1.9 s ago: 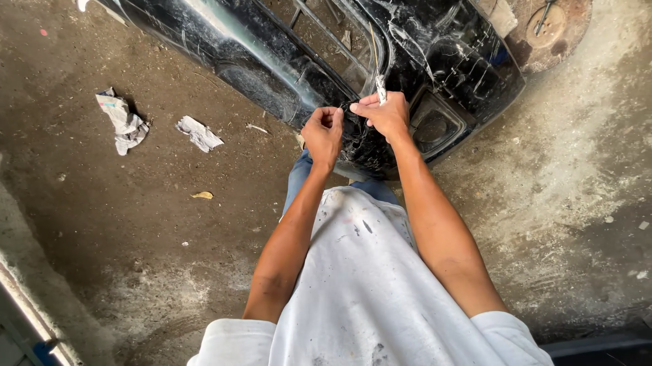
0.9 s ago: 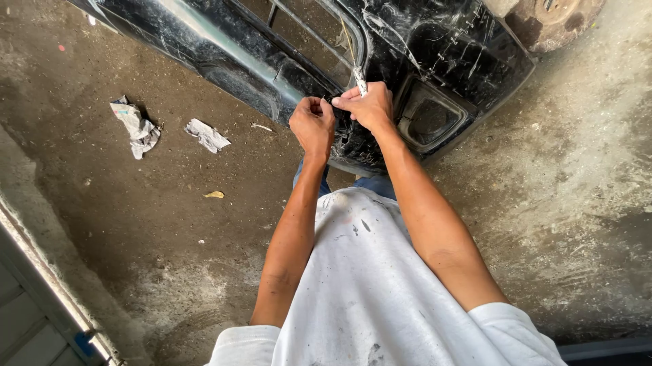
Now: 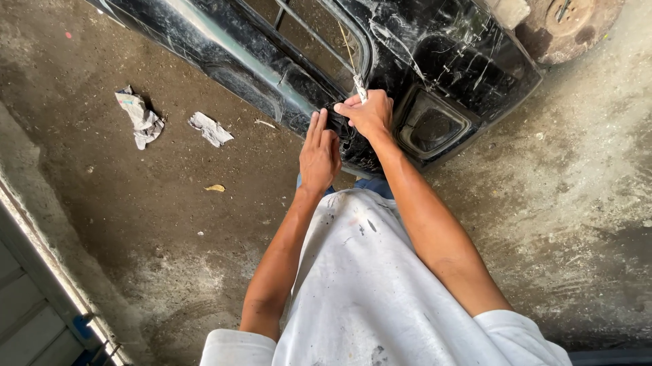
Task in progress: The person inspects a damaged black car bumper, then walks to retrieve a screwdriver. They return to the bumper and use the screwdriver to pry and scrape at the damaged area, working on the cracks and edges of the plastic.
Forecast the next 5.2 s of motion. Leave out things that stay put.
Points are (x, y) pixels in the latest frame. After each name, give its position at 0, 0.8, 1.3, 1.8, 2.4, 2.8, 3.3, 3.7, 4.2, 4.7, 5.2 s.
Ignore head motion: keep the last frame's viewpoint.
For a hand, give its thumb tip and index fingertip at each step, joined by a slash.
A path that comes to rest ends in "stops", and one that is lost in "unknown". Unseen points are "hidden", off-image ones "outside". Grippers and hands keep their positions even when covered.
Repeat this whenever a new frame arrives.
white-handled screwdriver: (358, 78) (357, 73) (361, 76) (362, 103) (358, 99) (360, 97) (354, 139) (349, 139) (349, 132) (343, 128) (349, 130)
left hand: (335, 137)/(332, 136) (327, 135)/(325, 128) (303, 74)/(294, 88) (331, 71)/(318, 77) (340, 122)/(327, 83) (336, 132)/(329, 84) (334, 131)/(327, 86) (333, 131)/(325, 88) (332, 130)/(324, 90) (333, 132)/(328, 91) (315, 75)/(293, 47)
right hand: (337, 105)/(347, 106) (336, 107)/(346, 104) (338, 108)/(348, 106) (338, 117)/(346, 107) (340, 107)/(346, 105) (337, 109)/(345, 106) (361, 153)/(360, 131) (356, 154)/(357, 134) (360, 150)/(352, 123) (346, 138)/(346, 121) (364, 153)/(353, 122)

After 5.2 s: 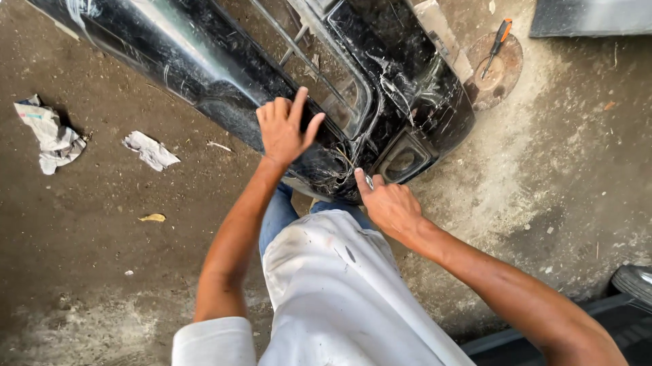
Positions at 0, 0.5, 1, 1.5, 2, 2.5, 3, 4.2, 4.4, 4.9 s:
white-handled screwdriver: (360, 172) (365, 164) (362, 167) (374, 174) (373, 171) (376, 182) (381, 200) (389, 228) (393, 228) (405, 229)
left hand: (327, 120)/(304, 90) (317, 110)/(306, 95) (317, 111)/(306, 97) (317, 112)/(306, 98) (312, 111)/(303, 94) (307, 170)/(307, 158) (320, 161)/(322, 146) (326, 140)/(323, 135) (327, 141)/(320, 138) (323, 141)/(317, 140)
right hand: (376, 194)/(363, 164) (375, 175)/(365, 159) (373, 180)/(366, 166) (384, 188)/(378, 169) (380, 186)/(379, 167) (382, 197)/(384, 182) (387, 218)/(385, 204) (393, 246)/(391, 232) (396, 246)/(395, 233) (408, 246)/(405, 234)

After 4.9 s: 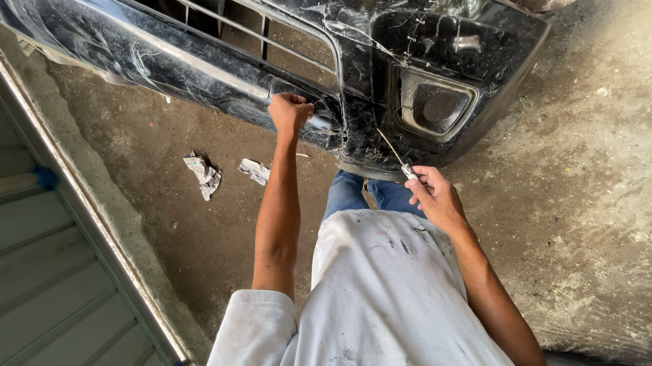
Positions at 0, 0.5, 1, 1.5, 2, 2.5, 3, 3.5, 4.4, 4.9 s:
white-handled screwdriver: (404, 166) (411, 167) (407, 168) (353, 124) (330, 116) (318, 107) (307, 104) (304, 107) (302, 112) (300, 115)
left hand: (310, 104)/(303, 105) (310, 104)/(303, 106) (309, 105)/(303, 105) (309, 105)/(303, 107) (308, 103)/(303, 106) (310, 105)/(305, 105) (222, 55)/(218, 51) (222, 48)/(218, 44) (238, 44)/(234, 41) (238, 43)/(234, 41)
right hand: (409, 183)/(410, 172) (415, 183)/(417, 172) (414, 184)/(415, 172) (363, 141)/(360, 123) (336, 122)/(332, 110) (326, 117)/(320, 104) (314, 115)/(310, 104) (310, 121)/(307, 106) (308, 125)/(305, 110) (306, 126)/(305, 111)

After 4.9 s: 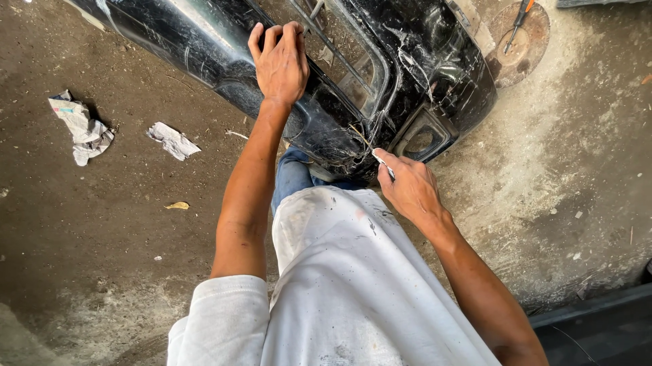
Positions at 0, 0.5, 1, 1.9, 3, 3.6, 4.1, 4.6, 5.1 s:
left hand: (303, 34)/(298, 30) (303, 35)/(300, 29) (303, 35)/(298, 27) (300, 35)/(297, 28) (302, 34)/(299, 29) (367, 100)/(365, 97) (363, 91)/(363, 85) (364, 91)/(362, 89) (377, 101)/(371, 101)

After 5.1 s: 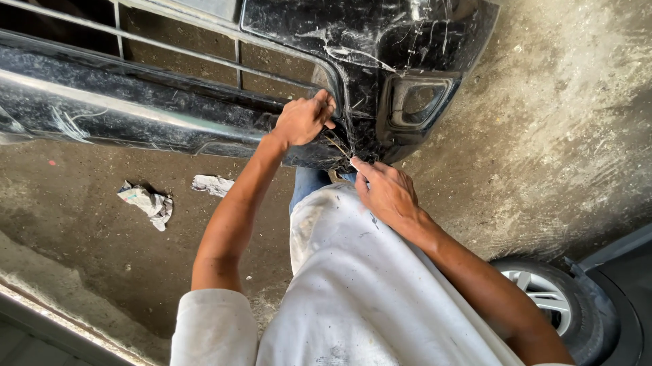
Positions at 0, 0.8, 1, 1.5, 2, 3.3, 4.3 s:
white-handled screwdriver: (352, 161) (347, 164) (345, 166) (338, 163) (333, 161) stops
left hand: (332, 105)/(329, 105) (271, 97)/(267, 90) (270, 96)/(266, 90) (271, 98)/(266, 89) (274, 102)/(267, 85) stops
right hand: (360, 178)/(356, 160) (358, 180)/(350, 161) (355, 180)/(349, 160) (350, 177)/(342, 159) (347, 174)/(335, 158) stops

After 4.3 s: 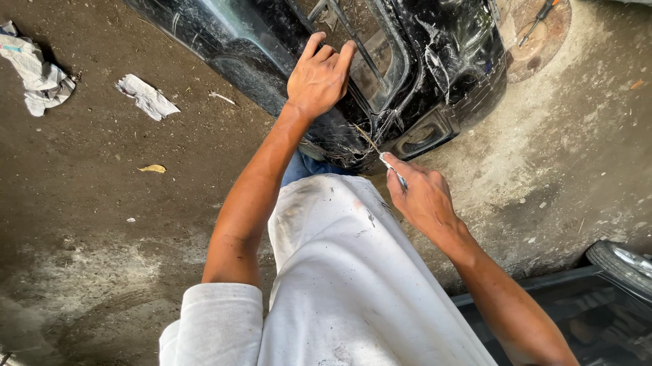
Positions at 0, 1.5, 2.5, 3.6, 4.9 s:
white-handled screwdriver: (382, 156) (377, 144) (379, 172) stops
left hand: (344, 68)/(350, 40) (348, 67)/(354, 41) (342, 62)/(348, 42) (344, 62)/(350, 37) (341, 103)/(337, 97)
right hand: (391, 172)/(387, 153) (389, 160)/(381, 141) (386, 190)/(385, 170) (382, 185)/(380, 164) (383, 184)/(382, 164)

